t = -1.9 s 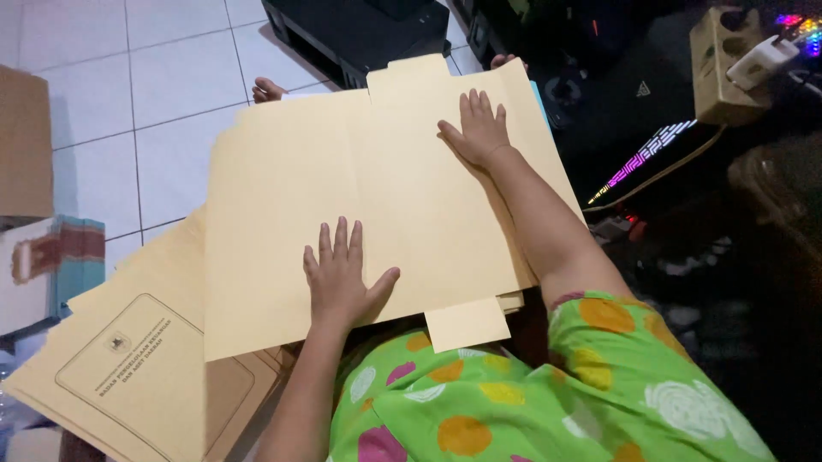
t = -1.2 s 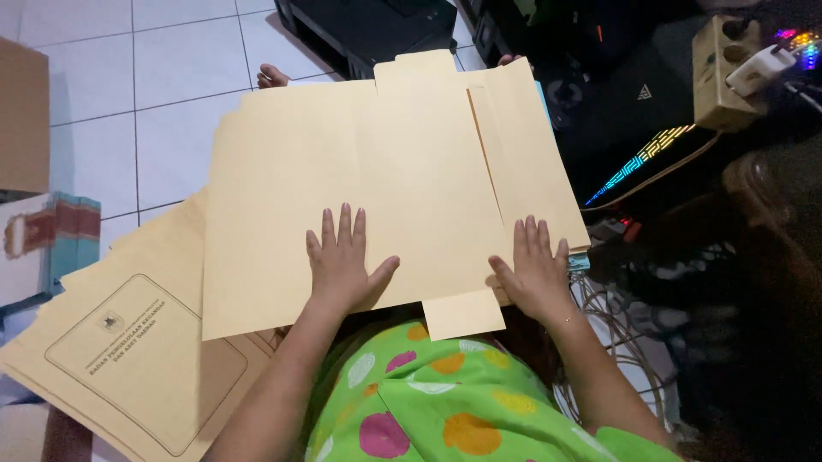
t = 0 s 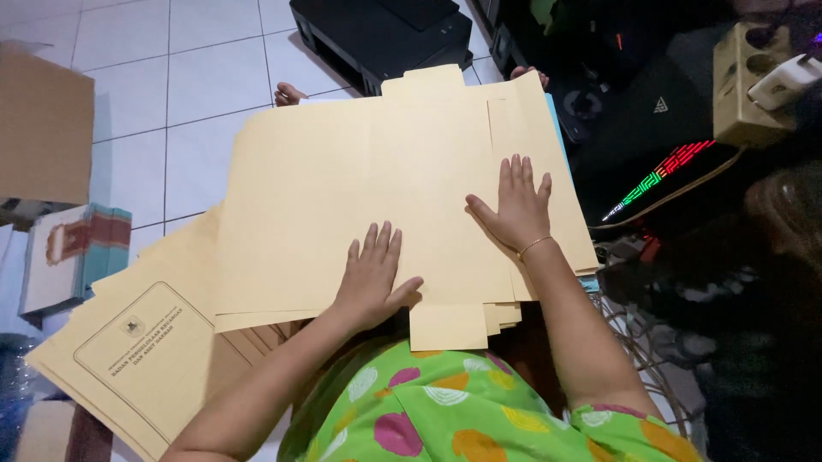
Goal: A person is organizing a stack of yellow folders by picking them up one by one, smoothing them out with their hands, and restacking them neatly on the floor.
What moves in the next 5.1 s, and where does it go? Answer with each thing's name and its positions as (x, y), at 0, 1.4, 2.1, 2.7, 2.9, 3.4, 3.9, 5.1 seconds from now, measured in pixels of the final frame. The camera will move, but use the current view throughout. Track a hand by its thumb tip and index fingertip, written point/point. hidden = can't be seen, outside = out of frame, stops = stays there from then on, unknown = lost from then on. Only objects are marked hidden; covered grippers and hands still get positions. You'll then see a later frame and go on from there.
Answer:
yellow paper folder: (372, 208) (372, 191) (368, 199) (368, 221) (372, 224) (370, 219) (366, 218) (359, 222)
left hand: (421, 277)/(397, 233) (408, 226)/(372, 195) (395, 225)/(368, 197) (399, 146)/(364, 122) (402, 135)/(374, 114) (432, 127)/(404, 110) (443, 129)/(407, 110) (173, 359)/(204, 339)
right hand: (466, 195)/(504, 165) (482, 299)/(500, 240) (418, 263)/(431, 225) (441, 275)/(457, 237) (443, 281)/(458, 241) (442, 281)/(458, 239) (442, 281)/(458, 239) (517, 235)/(526, 208)

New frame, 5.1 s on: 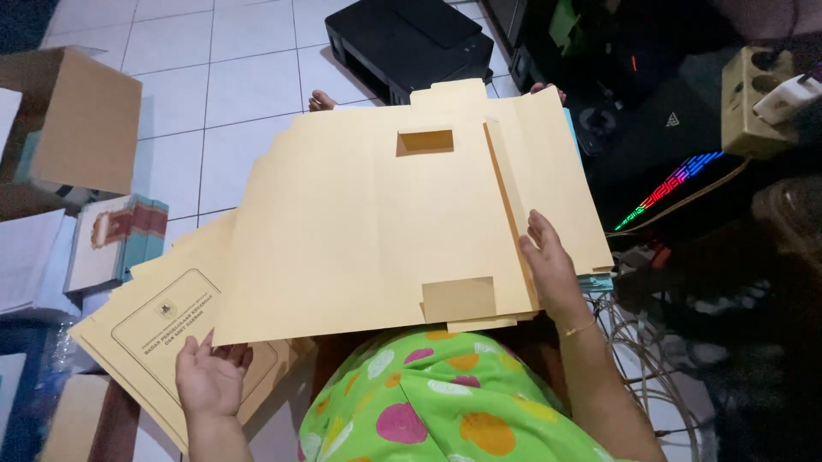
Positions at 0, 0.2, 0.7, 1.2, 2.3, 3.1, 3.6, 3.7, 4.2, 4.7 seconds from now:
yellow paper folder: (372, 221) (367, 222) (431, 185) (447, 217) (443, 215) stops
left hand: (190, 341)/(219, 325) (147, 326)/(200, 277) (426, 250)/(478, 221) (451, 215)/(426, 178) (440, 218)/(417, 184) (415, 197)/(409, 189) stops
right hand: (522, 239)/(532, 216) (543, 224)/(528, 214) (561, 213)/(530, 207) (547, 211)/(552, 195) (483, 262)/(503, 231) (458, 133)/(478, 113) (480, 262)/(495, 235) (457, 277)/(467, 243) (423, 147)/(427, 124) (475, 215)/(492, 190)

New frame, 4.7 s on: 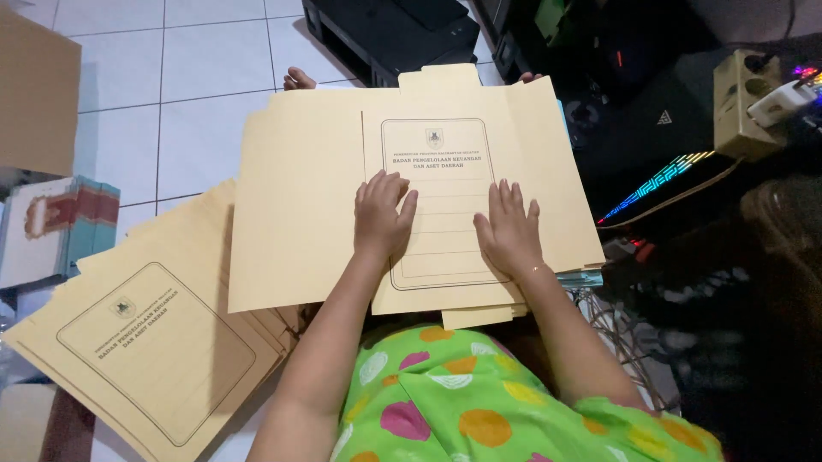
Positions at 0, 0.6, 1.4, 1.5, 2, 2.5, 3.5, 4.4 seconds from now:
left hand: (419, 193)/(408, 188) (419, 196)/(404, 180) (440, 135)/(401, 111) (418, 137)/(378, 120) (451, 303)/(459, 260) (447, 150)/(424, 118) (459, 261)/(475, 225) (443, 294)/(423, 244)
right hand: (478, 214)/(493, 188) (420, 207)/(417, 175) (480, 178)/(496, 155) stops

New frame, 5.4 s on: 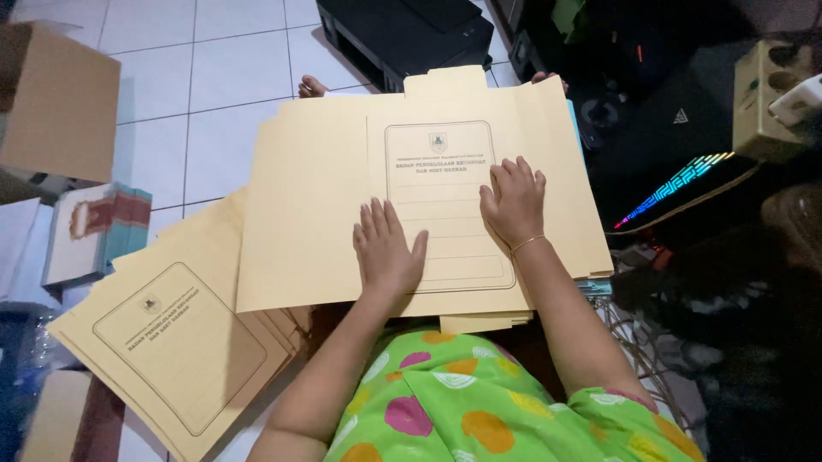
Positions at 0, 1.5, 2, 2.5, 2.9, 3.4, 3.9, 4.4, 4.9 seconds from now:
yellow paper folder: (443, 212) (183, 328) (187, 333) stops
yellow paper folder: (308, 205) (308, 205) (308, 205) (417, 196) (421, 202) (416, 208) (415, 200) (394, 204) (389, 203)
left hand: (425, 231)/(387, 206) (192, 417)/(139, 448) (367, 252)/(320, 206) (429, 233)/(392, 197) unknown
right hand: (481, 188)/(491, 170) (273, 361)/(241, 351) (457, 251)/(451, 220) (509, 239)/(538, 214) (496, 192)/(528, 170) (483, 138)/(511, 121) (505, 237)/(533, 206) (481, 151)/(510, 104) (459, 102)/(485, 89)

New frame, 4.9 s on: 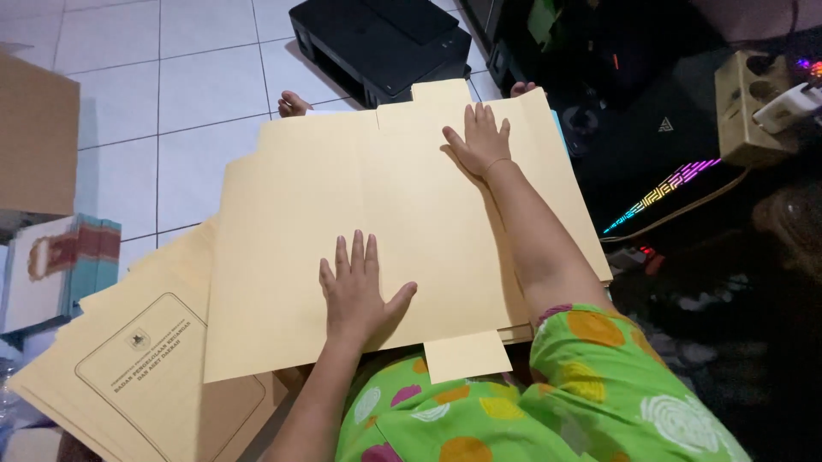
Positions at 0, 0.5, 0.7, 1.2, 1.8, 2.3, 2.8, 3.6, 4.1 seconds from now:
yellow paper folder: (372, 234) (367, 232) (367, 232) (364, 214) (356, 210) (359, 211) (364, 211) (371, 244) (374, 248)
left hand: (412, 282)/(371, 242) (407, 278)/(367, 237) (406, 279)/(367, 237) (408, 253)/(364, 217) (388, 235)/(362, 210) (384, 236)/(362, 210) (384, 237)/(363, 211) (396, 212)/(375, 188) (399, 117)/(372, 119)
right hand: (441, 125)/(468, 108) (495, 304)/(510, 260) (488, 262)/(501, 230) (461, 154)/(484, 135) (490, 315)/(518, 253) (449, 237)/(498, 209) (446, 241)/(481, 210) (469, 253)/(495, 219) (468, 254)/(492, 223)

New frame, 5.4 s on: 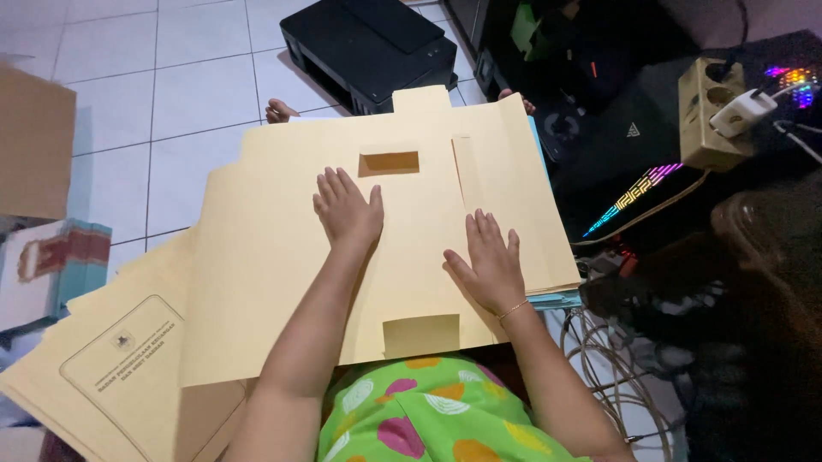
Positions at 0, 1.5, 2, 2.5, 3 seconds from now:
yellow paper folder: (353, 246) (404, 229) (399, 231) (401, 225) (396, 223)
left hand: (376, 186)/(340, 174) (419, 282)/(397, 231) (418, 281)/(395, 231) (386, 244)/(357, 220) (382, 239)/(357, 219)
right hand: (444, 249)/(469, 219) (489, 210)/(486, 187) (363, 177)/(375, 147) (439, 228)/(454, 197) (383, 260)/(380, 222)

